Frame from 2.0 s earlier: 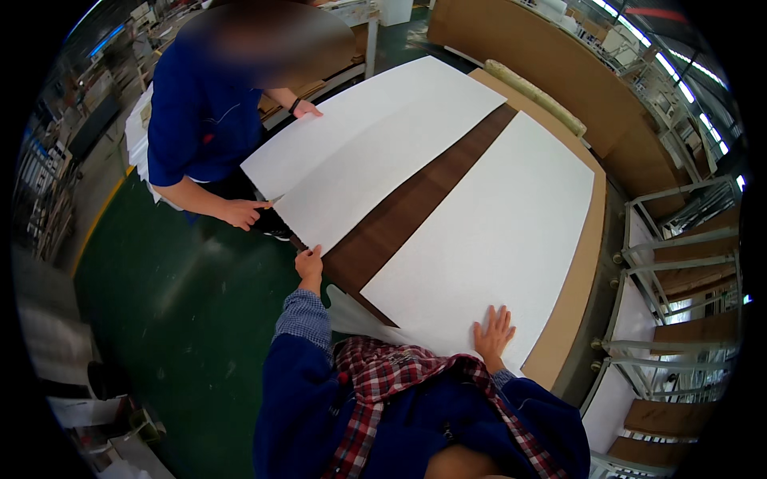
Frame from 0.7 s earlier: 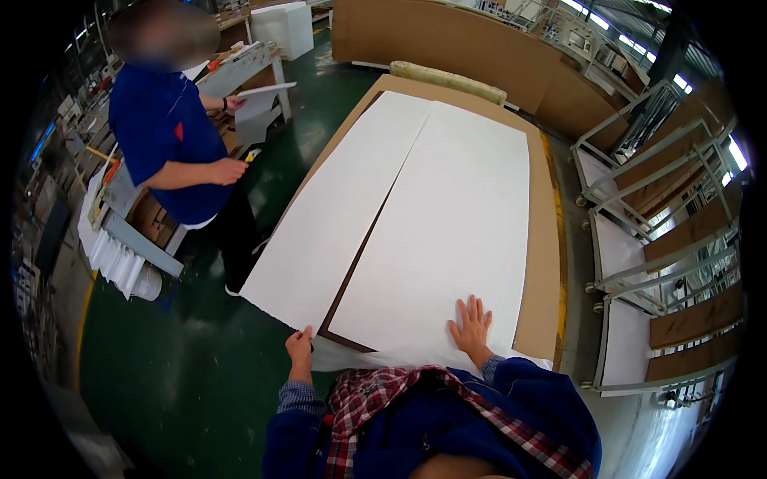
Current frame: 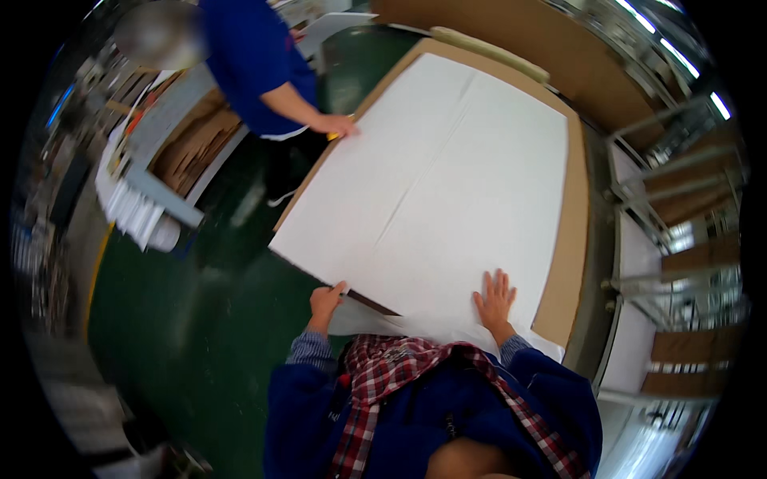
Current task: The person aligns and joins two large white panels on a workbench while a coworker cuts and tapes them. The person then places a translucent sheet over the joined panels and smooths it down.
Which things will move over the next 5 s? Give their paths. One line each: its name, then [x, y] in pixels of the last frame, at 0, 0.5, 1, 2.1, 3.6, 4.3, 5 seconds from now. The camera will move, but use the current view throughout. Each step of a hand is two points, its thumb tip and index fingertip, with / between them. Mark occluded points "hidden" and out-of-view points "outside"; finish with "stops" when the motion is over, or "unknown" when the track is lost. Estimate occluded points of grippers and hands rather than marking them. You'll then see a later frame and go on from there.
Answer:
narrow white foam panel: [374, 165] [386, 148] [381, 148] [379, 153] [372, 153] [377, 150] [378, 148]
left hand: [342, 284]/[336, 298] [339, 286]/[333, 293] [338, 284]/[334, 293] [339, 281]/[336, 297] [271, 246]/[264, 256] [297, 286]/[326, 292] [307, 263]/[309, 266]

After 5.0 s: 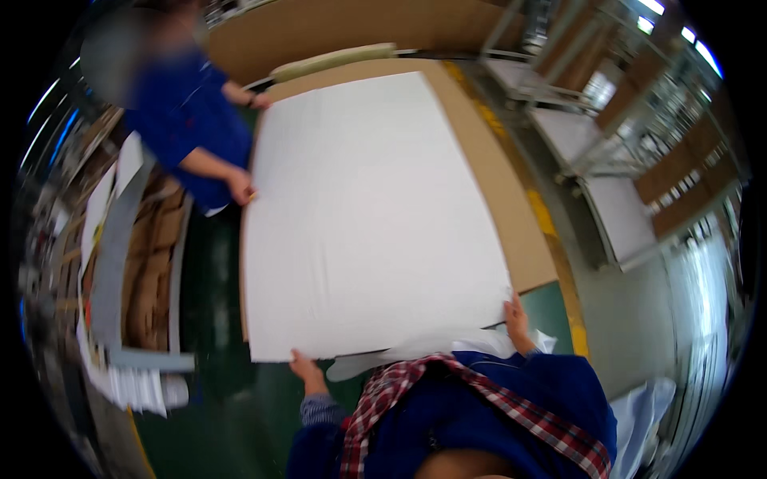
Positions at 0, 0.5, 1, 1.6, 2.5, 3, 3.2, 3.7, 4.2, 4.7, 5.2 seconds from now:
narrow white foam panel: [283, 218] [282, 229] [283, 221] [277, 227] [283, 251] [282, 229] [281, 226] [275, 218] [308, 217] [355, 198] [355, 202]
wide white foam panel: [395, 206] [395, 202] [401, 208] [405, 214] [389, 223] [391, 209] [393, 204] [395, 203] [406, 202] [438, 209] [435, 199]
left hand: [292, 350]/[296, 350] [296, 349]/[293, 351] [299, 367]/[320, 358] [320, 347]/[314, 346] [332, 345]/[303, 363] [331, 345]/[311, 349] [321, 347]/[306, 358] [300, 336]/[298, 331] [360, 333]/[357, 326] [387, 333]/[384, 326] [378, 337]/[388, 349]
right hand: [505, 304]/[512, 292] [507, 301]/[514, 289] [507, 305]/[516, 295] [499, 309]/[509, 296] [506, 304]/[515, 291] [505, 306]/[515, 290] [502, 307]/[510, 293] [500, 309]/[507, 293] [490, 309]/[495, 289] [484, 304]/[492, 284] [488, 296]/[508, 279]

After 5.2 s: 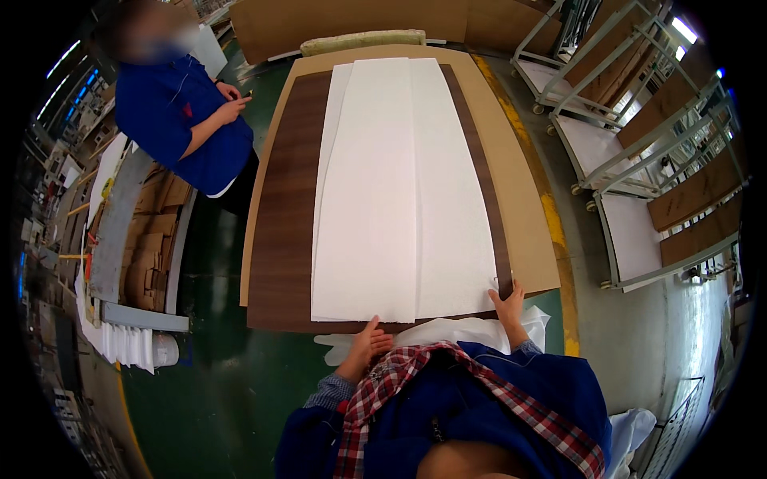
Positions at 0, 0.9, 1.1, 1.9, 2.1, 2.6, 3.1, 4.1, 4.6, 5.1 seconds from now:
narrow white foam panel: [369, 180] [363, 183] [363, 183] [363, 183] [363, 183] [363, 183] [368, 179] [365, 183] [315, 179] [293, 188]
wide white foam panel: [449, 186] [446, 188] [446, 188] [446, 188] [446, 188] [446, 188] [447, 177] [448, 180] [420, 182] [420, 180]
left hand: [374, 317]/[382, 332] [290, 320]/[302, 326] [292, 323]/[302, 323] [310, 315]/[313, 313] [324, 313]/[318, 311] [325, 312]/[321, 310] [342, 311]/[307, 304] [339, 311]/[307, 291] [322, 310]/[290, 296] [274, 308]/[248, 291]
right hand: [490, 292]/[512, 279] [504, 271]/[506, 265] [506, 271]/[507, 268] [514, 291]/[514, 307] [511, 289]/[514, 308] [511, 303]/[513, 314] [482, 292]/[498, 275] [481, 283]/[487, 279] [484, 283]/[491, 277] [519, 273]/[527, 262]

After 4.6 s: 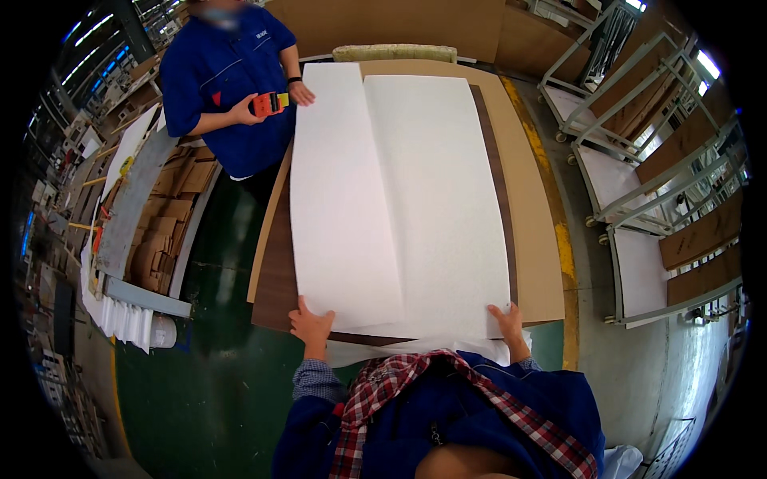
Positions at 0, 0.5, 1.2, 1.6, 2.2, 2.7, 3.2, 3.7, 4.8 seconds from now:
narrow white foam panel: [338, 186] [315, 191] [320, 219] [311, 226] [324, 196] [327, 187] stops
left hand: [329, 315]/[299, 297] [281, 307]/[258, 286] [289, 316]/[272, 296] [354, 343]/[355, 322] [354, 341]/[353, 324] [365, 307]/[349, 284] stops
right hand: [491, 307]/[499, 303] [526, 301]/[536, 292] [524, 307]/[536, 291] [523, 308]/[535, 293] [470, 310]/[484, 284] [438, 316]/[445, 288] stops

